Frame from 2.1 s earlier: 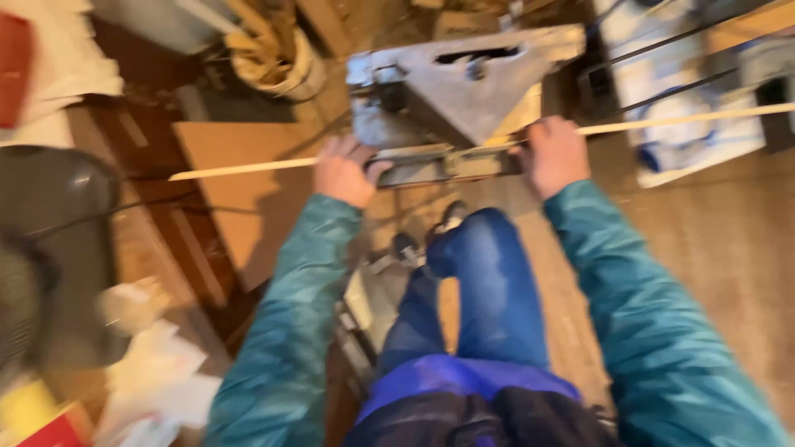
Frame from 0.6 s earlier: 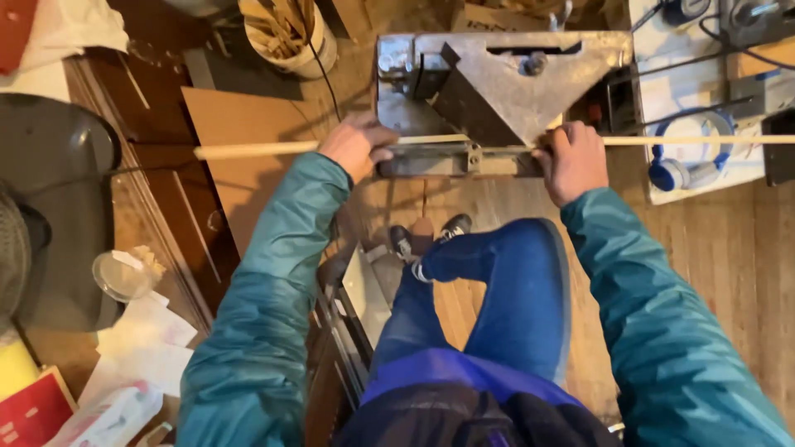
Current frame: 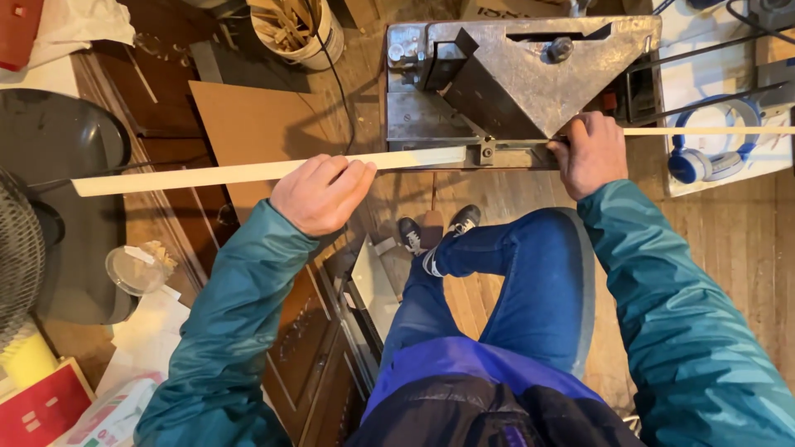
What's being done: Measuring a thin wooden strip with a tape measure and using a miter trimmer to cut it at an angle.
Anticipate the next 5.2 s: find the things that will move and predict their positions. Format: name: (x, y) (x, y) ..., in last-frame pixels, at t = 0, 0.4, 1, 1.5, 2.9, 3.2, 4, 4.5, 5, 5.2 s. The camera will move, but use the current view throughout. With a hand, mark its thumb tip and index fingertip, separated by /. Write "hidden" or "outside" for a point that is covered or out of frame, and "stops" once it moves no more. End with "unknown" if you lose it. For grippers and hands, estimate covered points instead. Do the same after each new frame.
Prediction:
short wooden strip: (271, 171) (278, 157) (330, 136) (336, 136) (340, 135) (340, 136) (338, 130) (340, 135) (340, 134) (341, 140)
left hand: (353, 187)/(369, 163) (356, 171)/(368, 149) (385, 155)/(401, 135) (409, 151)/(406, 134) (413, 146)/(412, 132) (412, 147)/(413, 130) (410, 144)/(413, 129) (414, 146)/(417, 133) stops

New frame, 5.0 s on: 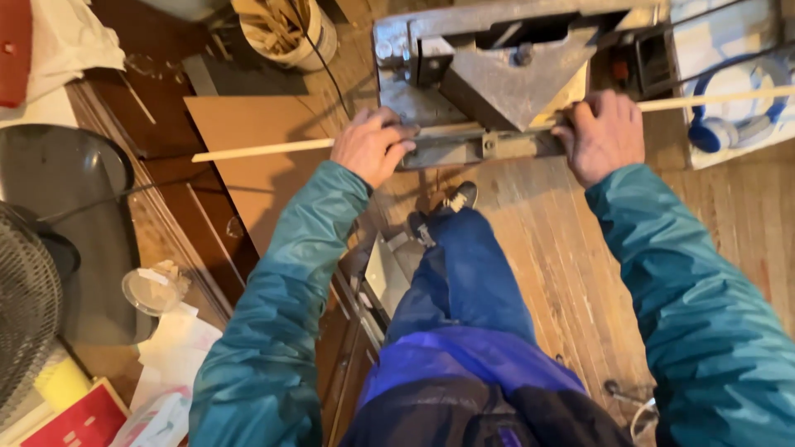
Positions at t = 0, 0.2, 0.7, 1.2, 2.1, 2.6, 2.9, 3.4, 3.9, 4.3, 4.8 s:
short wooden strip: (335, 143) (338, 149) (299, 147) (242, 168) (318, 142) (319, 144) (322, 143) (336, 138) stops
left hand: (410, 147)/(413, 134) (411, 146)/(412, 137) (361, 143)/(374, 135) (324, 162)/(343, 145) (399, 149)/(391, 131) (400, 146)/(391, 133) (403, 143)/(393, 130) (416, 142)/(420, 126) (415, 144)/(422, 124) stops

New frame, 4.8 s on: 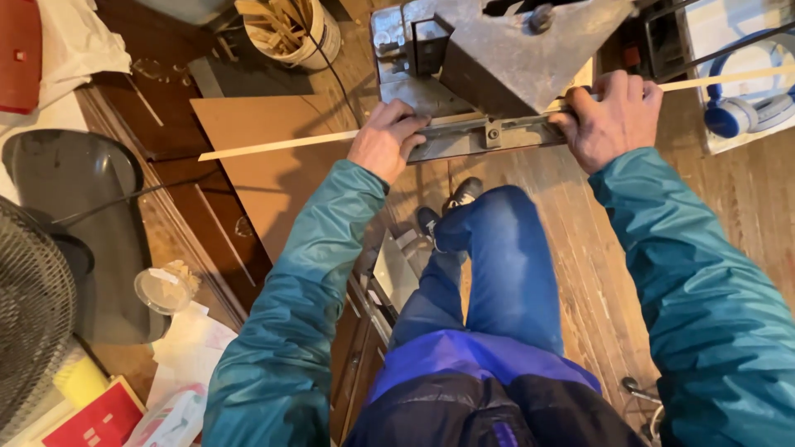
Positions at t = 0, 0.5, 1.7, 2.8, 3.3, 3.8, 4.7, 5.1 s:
short wooden strip: (340, 137) (344, 140) (238, 157) (335, 138) (337, 138) (339, 140) (215, 183) (262, 202)
left hand: (419, 142)/(427, 120) (423, 141)/(429, 123) (322, 159)/(337, 142) (412, 140)/(411, 124) (417, 139)/(415, 124) (416, 142)/(416, 124) (341, 178)/(354, 160) (351, 193)/(366, 181)

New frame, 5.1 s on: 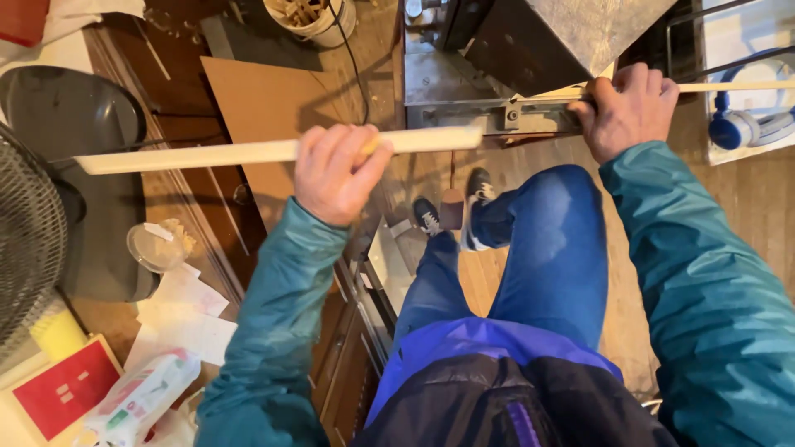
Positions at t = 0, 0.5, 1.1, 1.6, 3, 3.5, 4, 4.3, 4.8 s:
short wooden strip: (281, 151) (545, 162) (537, 162) (539, 159) (536, 164) (540, 161) (538, 164) (541, 161) (535, 168)
long wooden strip: (681, 88) (761, 76) outside outside outside outside (792, 77) outside (794, 85)
left hand: (369, 154)/(388, 140) (572, 157)/(591, 104) (578, 127)/(578, 102) (590, 117)/(582, 115) (598, 108)/(590, 106) (597, 110)/(586, 109) (598, 113)/(584, 111) (601, 111)/(593, 109) (594, 118)/(579, 113)
right hand: (578, 112)/(598, 104) (580, 108)/(600, 93) (637, 92)/(633, 105) (623, 98)/(617, 108) (626, 95)/(615, 99) (630, 93)/(619, 99) (629, 96)/(616, 101) (628, 94)/(619, 99) (627, 101)/(610, 97)

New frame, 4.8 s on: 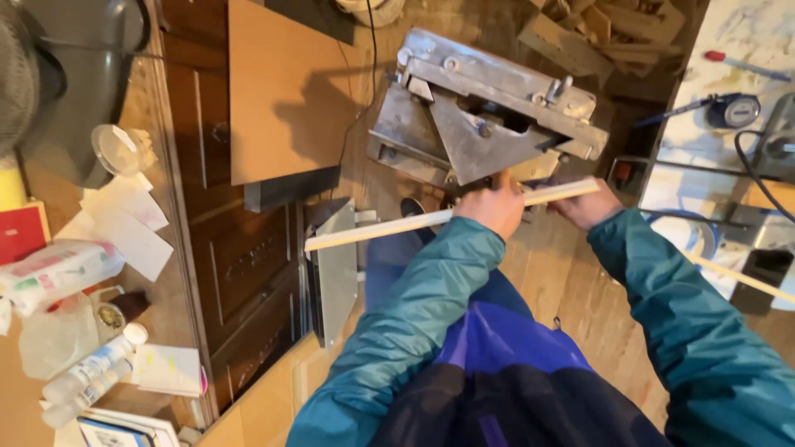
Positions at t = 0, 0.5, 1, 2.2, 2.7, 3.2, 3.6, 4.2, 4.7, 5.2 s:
short wooden strip: (452, 215) (448, 210) (477, 245) (348, 351) (364, 350) (548, 414) (544, 429) (481, 343) (416, 365) (377, 283)
long wooden strip: (658, 242) (653, 240) (661, 269) outside (507, 436) (472, 433) outside outside outside (523, 355)
left hand: (513, 196)/(506, 186) (506, 189)/(500, 178) (518, 228)/(521, 212) (388, 361)/(398, 354) (385, 347)/(394, 341) (382, 344)/(386, 341) (388, 351)/(396, 347) (382, 354)/(380, 345) (387, 382)/(397, 365) (353, 280)/(359, 275)
right hand: (548, 194)/(539, 184) (546, 189)/(539, 187) (564, 219)/(579, 222) (451, 370)/(455, 366) (445, 390)/(445, 377) unknown

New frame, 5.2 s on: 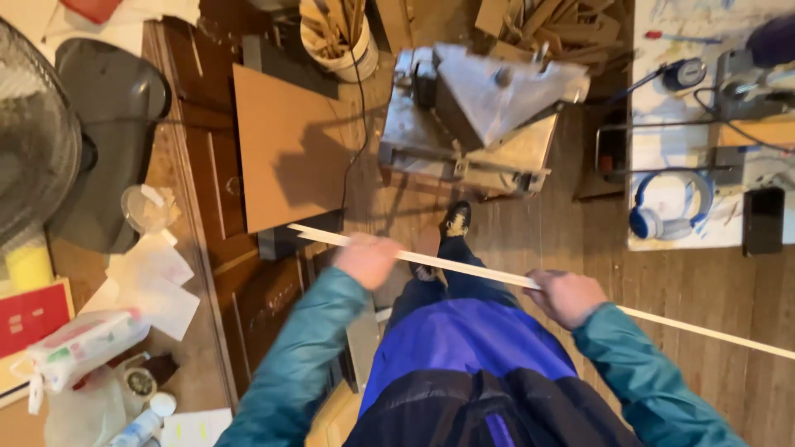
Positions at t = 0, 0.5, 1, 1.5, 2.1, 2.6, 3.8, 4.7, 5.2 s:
short wooden strip: (410, 256) (340, 152) (346, 147) (339, 133) (335, 114) (336, 116) (317, 121) stops
long wooden strip: (559, 289) (519, 170) (507, 163) (515, 149) (445, 131) (452, 139) (447, 147) (453, 137) (462, 136)
left hand: (388, 255)/(393, 252) (302, 148)/(314, 135) (307, 137)/(322, 124) (305, 122)/(320, 111) (294, 107)/(313, 102) (292, 109)/(313, 105) (229, 115)/(227, 106) (237, 113)/(237, 108) (231, 115)/(231, 108)
right hand: (529, 290)/(529, 279) (585, 186)/(580, 174) (580, 185)/(581, 173) (582, 173)/(582, 161) (568, 158)/(576, 156) (490, 181)/(497, 163) (390, 132)/(388, 127) (389, 135)/(386, 120) (399, 138)/(399, 120)

